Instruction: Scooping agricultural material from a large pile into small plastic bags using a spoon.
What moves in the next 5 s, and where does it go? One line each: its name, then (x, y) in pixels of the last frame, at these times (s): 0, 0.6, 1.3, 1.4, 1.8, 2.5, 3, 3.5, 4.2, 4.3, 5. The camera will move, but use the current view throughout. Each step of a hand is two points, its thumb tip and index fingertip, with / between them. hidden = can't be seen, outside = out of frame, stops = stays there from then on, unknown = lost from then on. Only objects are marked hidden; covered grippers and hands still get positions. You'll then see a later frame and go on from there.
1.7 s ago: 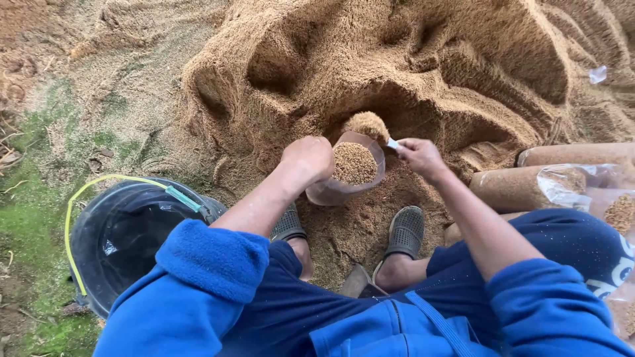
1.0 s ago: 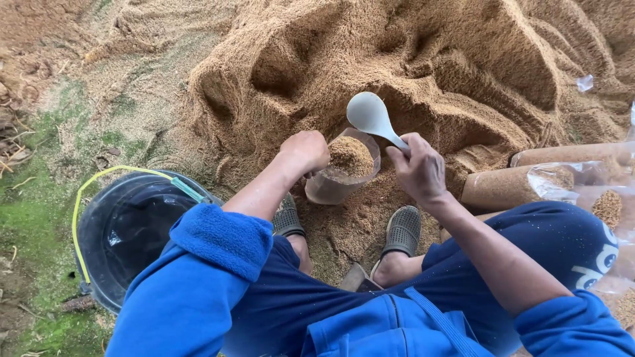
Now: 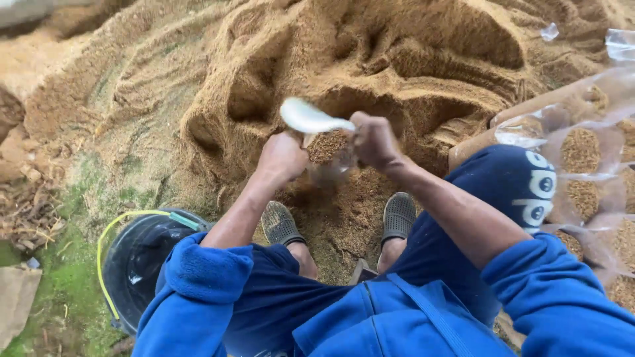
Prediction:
white plastic spoon: (314, 119) (351, 68) (392, 87) (388, 95) (446, 89) outside (566, 276) (572, 286) (583, 253) (555, 246) (503, 247)
clear plastic bag: (328, 156) (359, 134) (384, 129) (383, 129) (417, 132) (583, 271) (530, 284) (530, 289) (543, 294) (540, 291) (517, 276)
left hand: (308, 160)/(305, 162) (317, 131)/(320, 140) (351, 136)/(346, 147) (354, 136)/(348, 146) (387, 122)/(377, 138) (556, 238)/(525, 243) (526, 256)/(513, 254) (533, 252)/(518, 252) (569, 280)/(544, 281) (563, 269)/(542, 278) (530, 248)/(517, 256)
right hand: (351, 128)/(353, 133) (393, 80)/(392, 89) (412, 114)/(413, 117) (408, 118)/(410, 121) (468, 120)/(457, 126) outside (573, 315)/(562, 322) (562, 317)/(553, 319) (572, 285)/(568, 288) (552, 282)/(550, 283) (517, 278)/(517, 275)

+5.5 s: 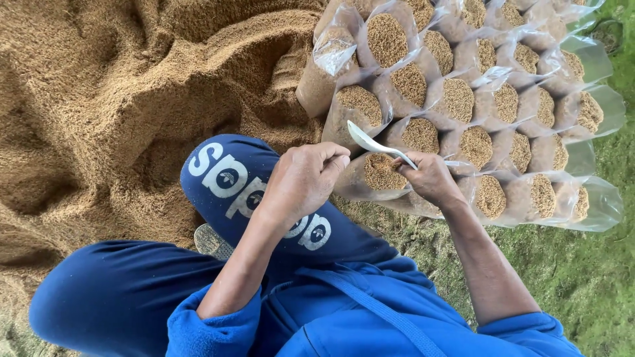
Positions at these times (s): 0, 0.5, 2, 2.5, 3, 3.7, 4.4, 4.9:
white plastic spoon: (375, 145) (371, 150) hidden hidden (176, 144) (178, 152) (182, 155) (172, 151)
left hand: (343, 159)/(351, 160) (332, 157)/(347, 151) (97, 333)/(88, 310) outside outside outside outside outside

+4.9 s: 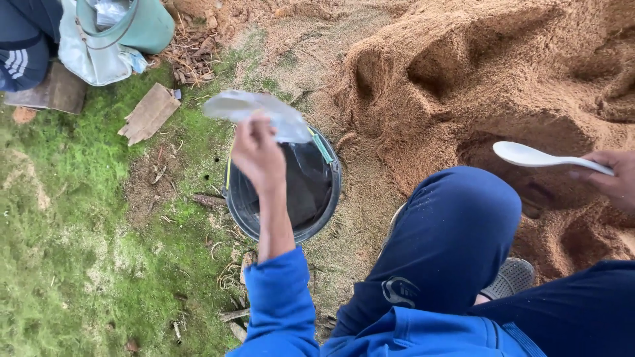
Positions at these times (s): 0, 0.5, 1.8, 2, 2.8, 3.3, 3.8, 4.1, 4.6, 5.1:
white plastic spoon: (540, 158) (579, 120) (606, 91) (600, 101) (588, 100) (597, 95) outside outside (578, 175) (597, 152)
clear plastic bag: (260, 115) (478, 90) (541, 152) (541, 154) (554, 174) (547, 167) (523, 117) (515, 111) (536, 129) (516, 147)
left hand: (262, 118)/(270, 117) (461, 92)/(443, 105) (541, 148)/(548, 153) (525, 125)/(532, 136) (538, 158)/(518, 153) (530, 128)/(513, 137) (505, 73)/(498, 81) (492, 80)/(486, 87) (514, 94)/(508, 88) (502, 111)/(493, 117)
right hand: (578, 174)/(575, 168) (615, 141)/(629, 148) (610, 139)/(604, 145) (614, 144)/(611, 150) (606, 146)/(605, 149) (599, 139)/(600, 141) outside outside (582, 181)/(580, 174) (623, 172)/(620, 164)

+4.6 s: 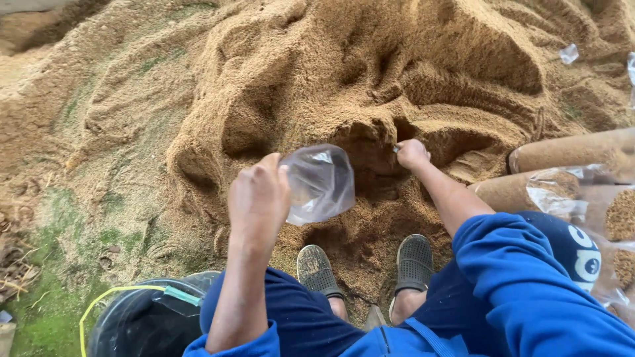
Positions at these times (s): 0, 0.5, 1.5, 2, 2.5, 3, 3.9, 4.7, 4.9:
white plastic spoon: (393, 149) (384, 140) (376, 117) (421, 119) (385, 140) (382, 145) (403, 107) (388, 158) (381, 158)
clear plastic bag: (317, 183) (324, 189) (315, 187) (323, 179) (331, 193) (339, 200) (320, 203) (335, 191) (331, 193)
left hand: (280, 172)/(277, 162) (293, 170)/(293, 174) (292, 170)/(288, 170) (299, 183)/(295, 186) (302, 182)/(300, 187) (314, 180)/(309, 186) (294, 192)/(296, 197) (302, 197)/(306, 204) (301, 197)/(304, 205)
right hand: (398, 152)/(394, 147) (406, 146)/(402, 139) (409, 129)/(405, 126) (435, 135)/(432, 136) (401, 152)/(400, 145) (406, 148)/(400, 137) (435, 117)/(431, 114) (397, 165)/(394, 159) (391, 169)/(389, 162)

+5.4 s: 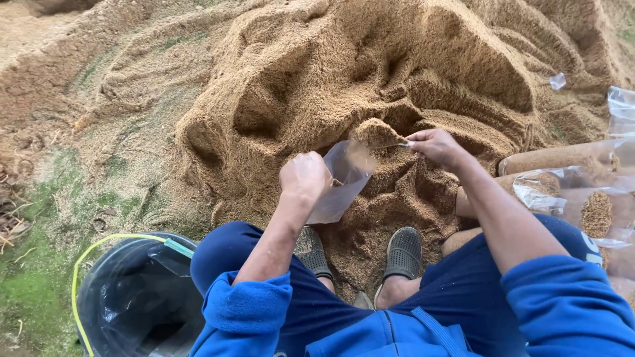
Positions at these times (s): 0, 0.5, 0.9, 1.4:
white plastic spoon: (387, 141) (354, 149) (395, 114) (409, 172)
right hand: (410, 147)/(407, 142) (392, 153)/(384, 153) (425, 130)/(422, 129) (413, 183)/(411, 178)

